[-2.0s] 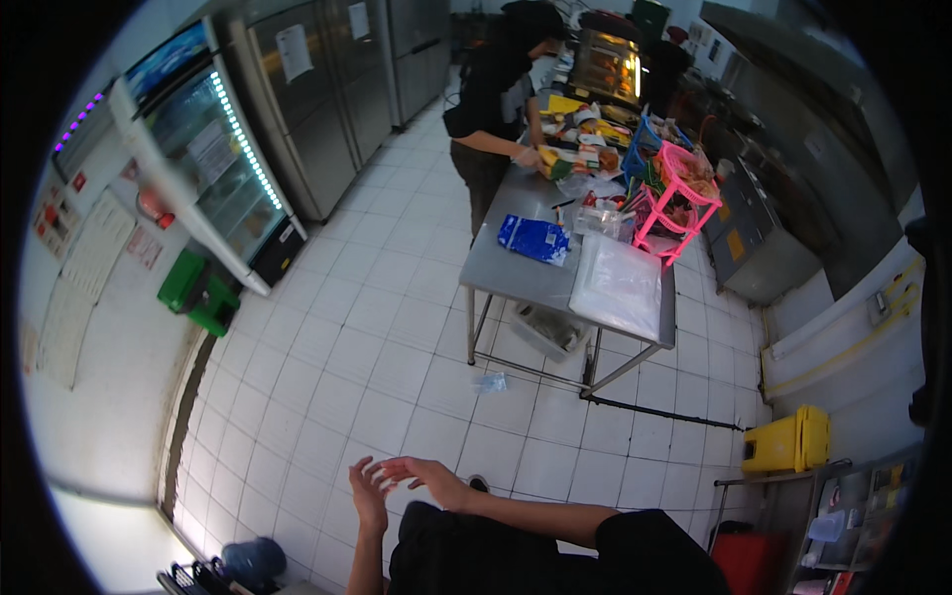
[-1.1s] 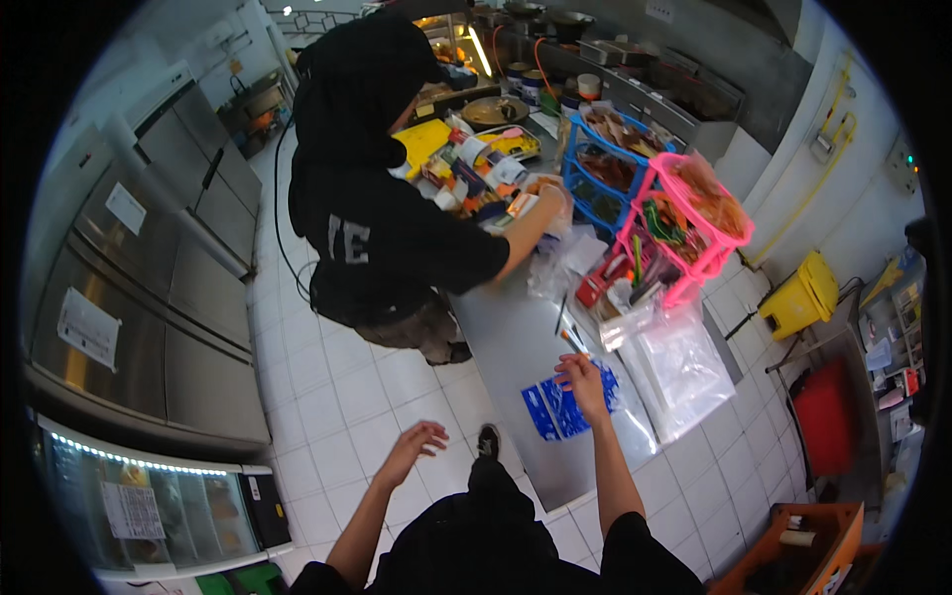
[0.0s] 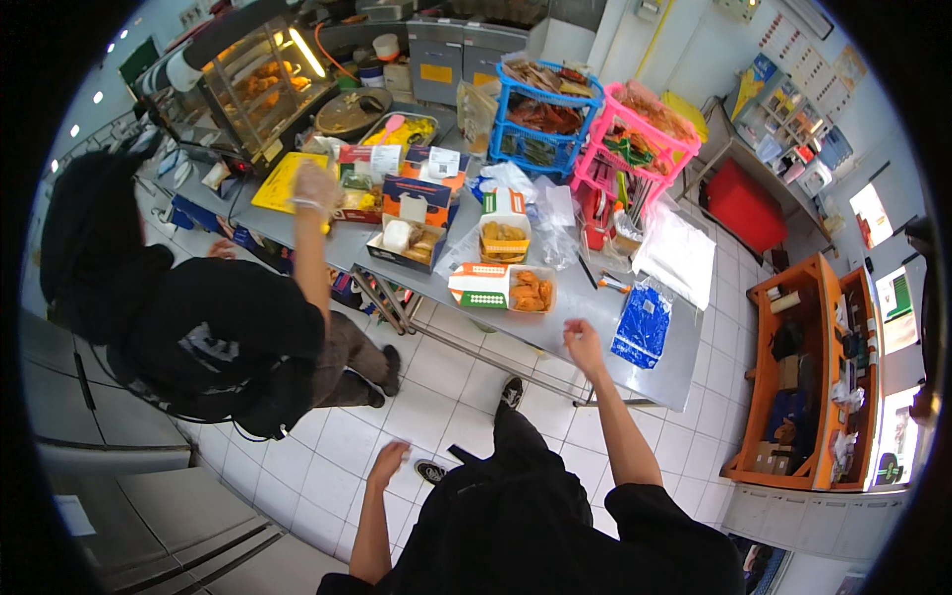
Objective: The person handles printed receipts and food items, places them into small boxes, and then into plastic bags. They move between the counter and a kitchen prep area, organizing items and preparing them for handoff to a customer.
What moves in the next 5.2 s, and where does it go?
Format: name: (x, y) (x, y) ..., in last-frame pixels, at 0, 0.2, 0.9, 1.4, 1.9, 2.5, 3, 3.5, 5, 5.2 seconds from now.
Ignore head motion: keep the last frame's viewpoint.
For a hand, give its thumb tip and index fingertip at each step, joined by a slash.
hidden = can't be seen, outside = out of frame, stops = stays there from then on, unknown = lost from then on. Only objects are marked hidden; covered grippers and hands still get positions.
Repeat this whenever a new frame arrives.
takeaway box of chicken wings: (506, 289) (507, 287) (553, 262) stops
printed order receipt: (463, 250) (463, 250) (473, 253) (471, 262) (454, 223) (597, 314) stops
black pen: (586, 272) (586, 272) (586, 272) (587, 270) (601, 328) (637, 345) (663, 356) (666, 332) (618, 326) (620, 326)
blue plastic packet: (643, 326) (643, 326) (643, 326) (643, 326) (643, 326) (643, 326) (675, 352) (655, 313) stops
left hand: (406, 444)/(409, 444) (429, 330)/(438, 326) (478, 314)/(468, 289) (475, 291)/(455, 280) (447, 274)/(449, 269) (568, 352)/(568, 315) stops
right hand: (566, 329)/(565, 320) (557, 281)/(557, 275) (587, 337)/(580, 338) (590, 282)/(599, 289) (600, 344)/(583, 357) (633, 351)/(609, 356) (665, 359)/(671, 357) (651, 322)/(644, 322) (594, 335)/(595, 333) (595, 336)/(597, 336)

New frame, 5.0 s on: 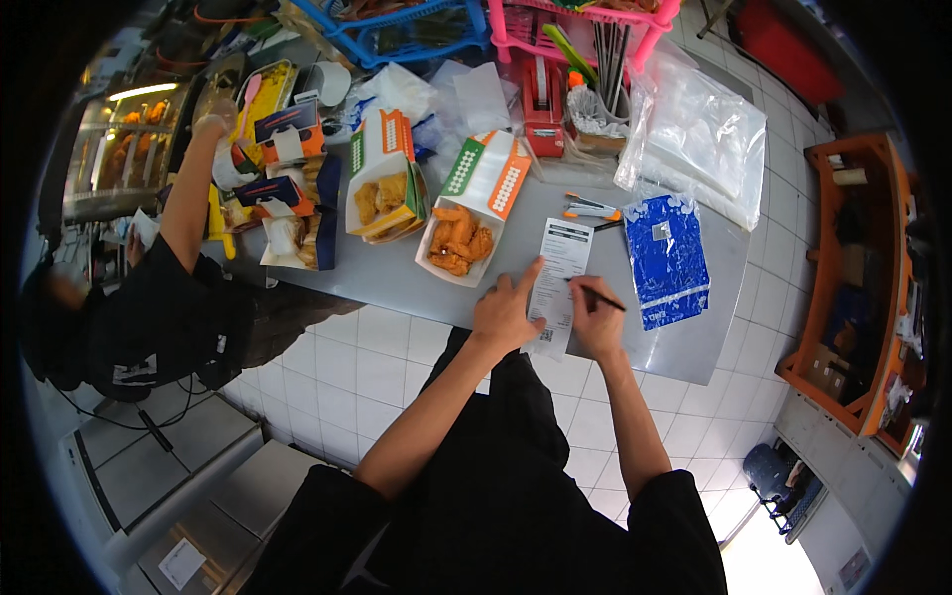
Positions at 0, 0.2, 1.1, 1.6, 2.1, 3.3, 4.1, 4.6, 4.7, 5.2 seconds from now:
takeaway box of chicken wings: (472, 211) (472, 211) (489, 229) (471, 265) (445, 295) (464, 278) (473, 261) stops
black pen: (597, 295) (599, 295) (577, 273) stops
left hand: (538, 324)/(537, 258) (539, 323)/(537, 257) (452, 267)/(457, 257) (465, 248)/(443, 225) (400, 285)/(401, 261) (442, 300)/(426, 269) (448, 289)/(471, 291) (450, 290)/(480, 291) (451, 287)/(476, 284) (452, 284)/(473, 282)
right hand: (574, 287)/(576, 283) (576, 288)/(579, 286) (513, 221)/(529, 216) (482, 254)/(515, 234) (480, 300)/(472, 255) (501, 284)/(516, 283) (480, 281)/(505, 283) (482, 282)/(505, 284) (480, 279)/(504, 280) (478, 274)/(502, 277)

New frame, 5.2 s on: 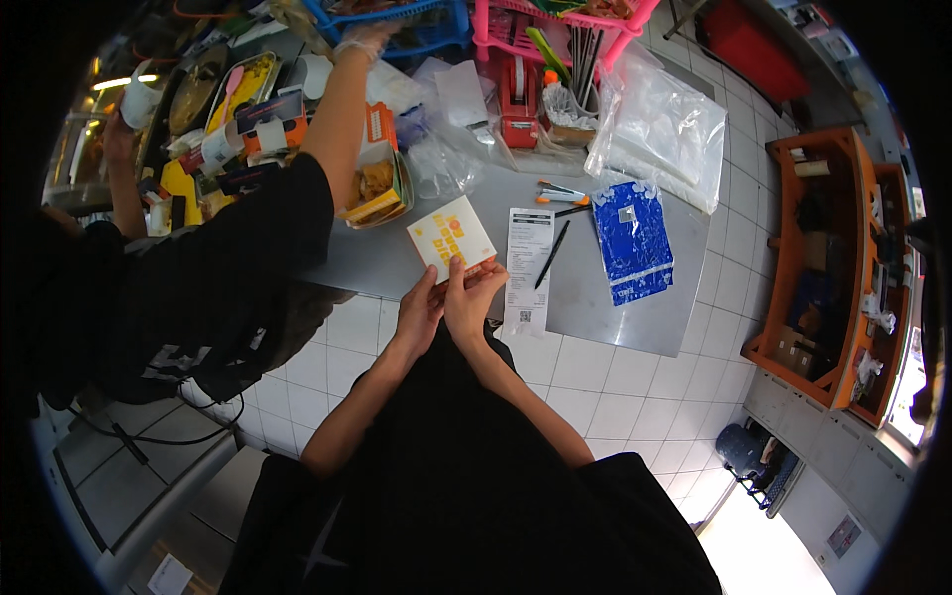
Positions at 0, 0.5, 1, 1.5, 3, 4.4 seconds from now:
left hand: (430, 269)/(449, 268) (431, 275)/(453, 273) (435, 276)/(454, 276) (439, 281)/(455, 276) (442, 279)/(458, 282) (455, 287)/(479, 270)
right hand: (456, 259)/(478, 262) (457, 265)/(482, 265) (459, 267)/(482, 266) (464, 269)/(485, 270) (472, 275)/(489, 276) (497, 247)/(492, 245)

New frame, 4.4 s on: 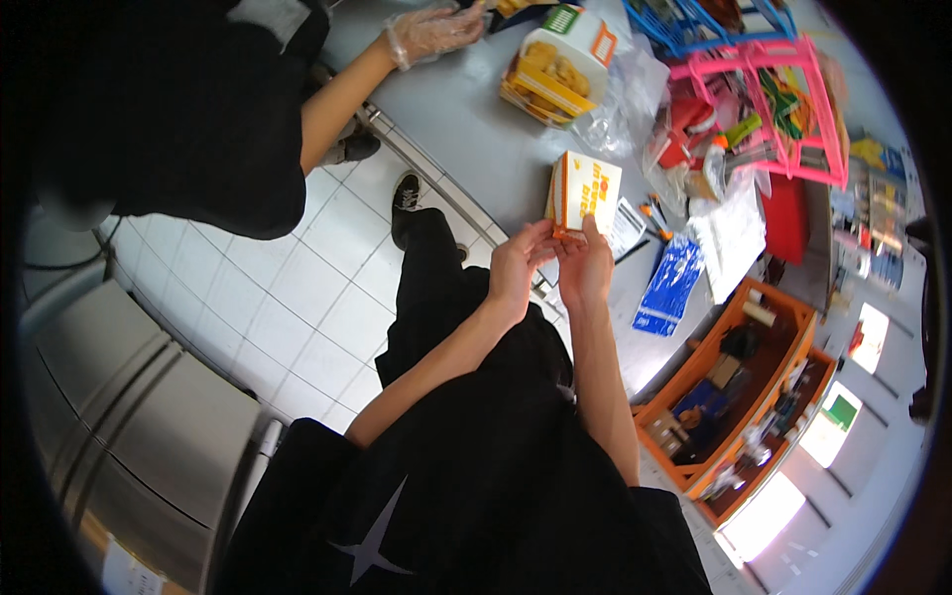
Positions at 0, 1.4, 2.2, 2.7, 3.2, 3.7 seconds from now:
printed order receipt: (625, 229) (625, 229) (616, 255) (612, 261) (646, 287) (656, 285)
black pen: (631, 251) (631, 251) (626, 265) (637, 286) (631, 263) (643, 270)
left hand: (528, 225)/(552, 224) (530, 198)/(514, 196) (563, 287)/(595, 248) (559, 284)/(597, 232) (605, 274)/(618, 255) (513, 74)/(498, 56)
right hand: (593, 219)/(581, 212) (553, 201)/(562, 217) (594, 264)/(593, 268) (597, 264)/(598, 264) (609, 267)/(613, 279) (583, 86)/(594, 86)

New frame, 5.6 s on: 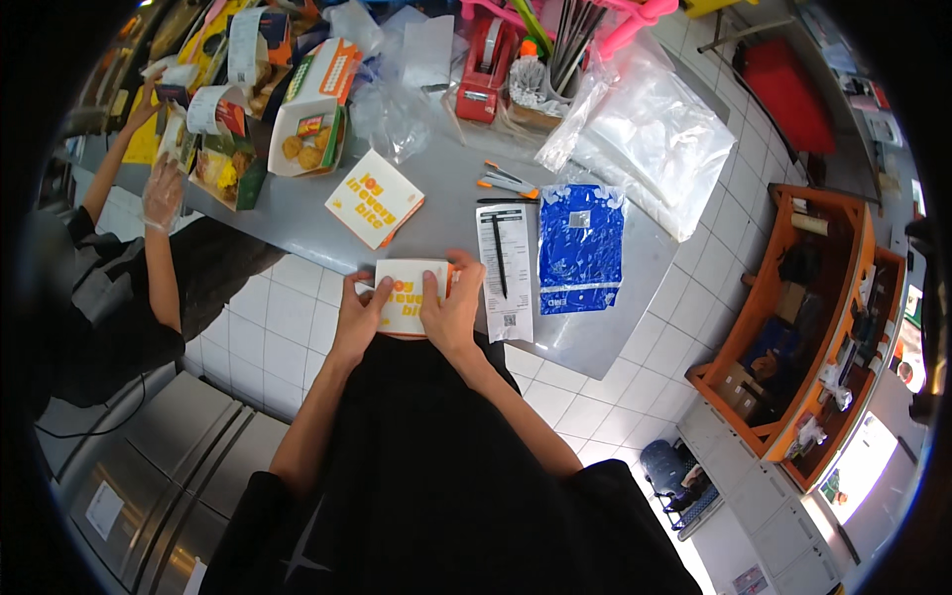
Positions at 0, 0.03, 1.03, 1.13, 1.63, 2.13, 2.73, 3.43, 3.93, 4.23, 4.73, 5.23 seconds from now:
takeaway box of fried chicken pieces: (411, 296) (409, 300) (409, 267) (411, 268) (411, 262) (411, 266) (419, 264) (421, 265) (411, 254) (383, 287) stops
takeaway box of nuggets: (314, 113) (314, 113) (314, 113) (314, 113) (314, 113) (314, 113) (314, 113) (314, 113) (314, 113) (315, 106) (336, 123) (461, 239)
left hand: (389, 281)/(380, 277) (389, 284)/(379, 283) (392, 296)/(410, 293) (389, 294)/(409, 293) (388, 299)/(406, 293) (392, 306)/(409, 302) (398, 309)/(408, 304) (401, 301)/(416, 301) (385, 274)/(374, 263) (296, 138)/(292, 134) (311, 123)/(297, 108) (453, 229)/(452, 184)
right hand: (431, 278)/(453, 256) (430, 275)/(453, 255) (420, 279)/(442, 283) (421, 279)/(444, 282) (423, 279)/(448, 277) (424, 284)/(444, 284) (427, 286)/(446, 285) (437, 283)/(454, 284) (443, 280)/(494, 270) (376, 159)/(403, 140) (399, 156)/(409, 137) (482, 238)/(530, 234)

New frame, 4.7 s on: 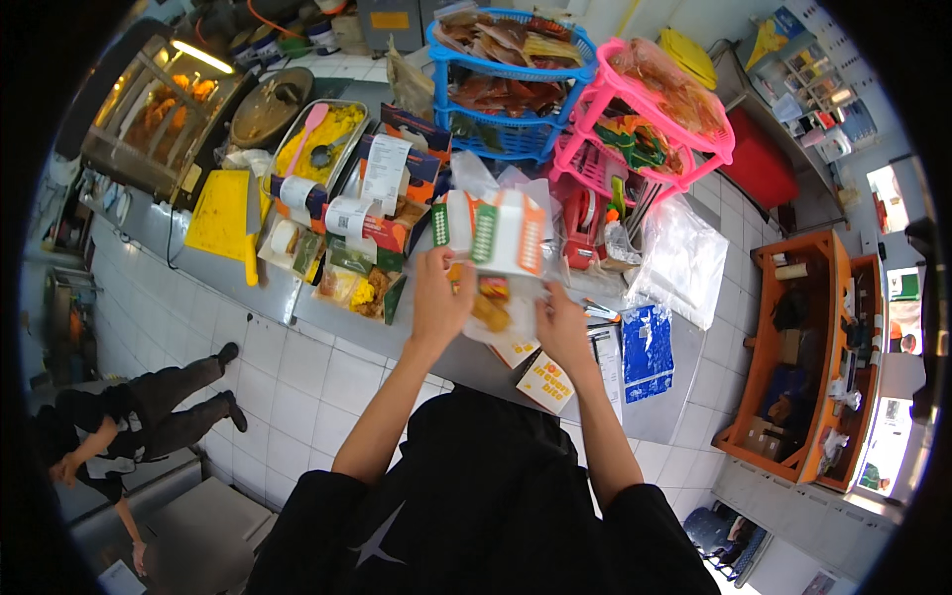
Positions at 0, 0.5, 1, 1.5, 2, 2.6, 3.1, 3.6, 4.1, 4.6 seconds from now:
takeaway box of nuggets: (500, 272) (588, 358) (568, 386) (561, 397) (565, 370) (561, 368) (565, 372) stops
takeaway box of nuggets: (451, 226) (451, 226) (451, 226) (451, 226) (451, 226) (451, 226) (451, 226) (462, 250) (519, 289) (524, 289)
left hand: (473, 268)/(452, 252) (575, 352)/(568, 320) (517, 373)/(541, 365) (545, 408)/(525, 385) (528, 366)/(506, 346) (539, 390)/(542, 390) (530, 392)/(517, 392) (435, 257)/(430, 253) (488, 289)/(482, 274) (514, 279)/(503, 254)
right hand: (541, 300)/(542, 286) (591, 356)/(619, 349) (592, 394)/(585, 377) (574, 408)/(591, 384) (566, 377)/(575, 364) (545, 380)/(559, 371) (545, 385)/(572, 366) (482, 272)/(489, 272) (535, 319)/(540, 301) (529, 289)/(557, 274)

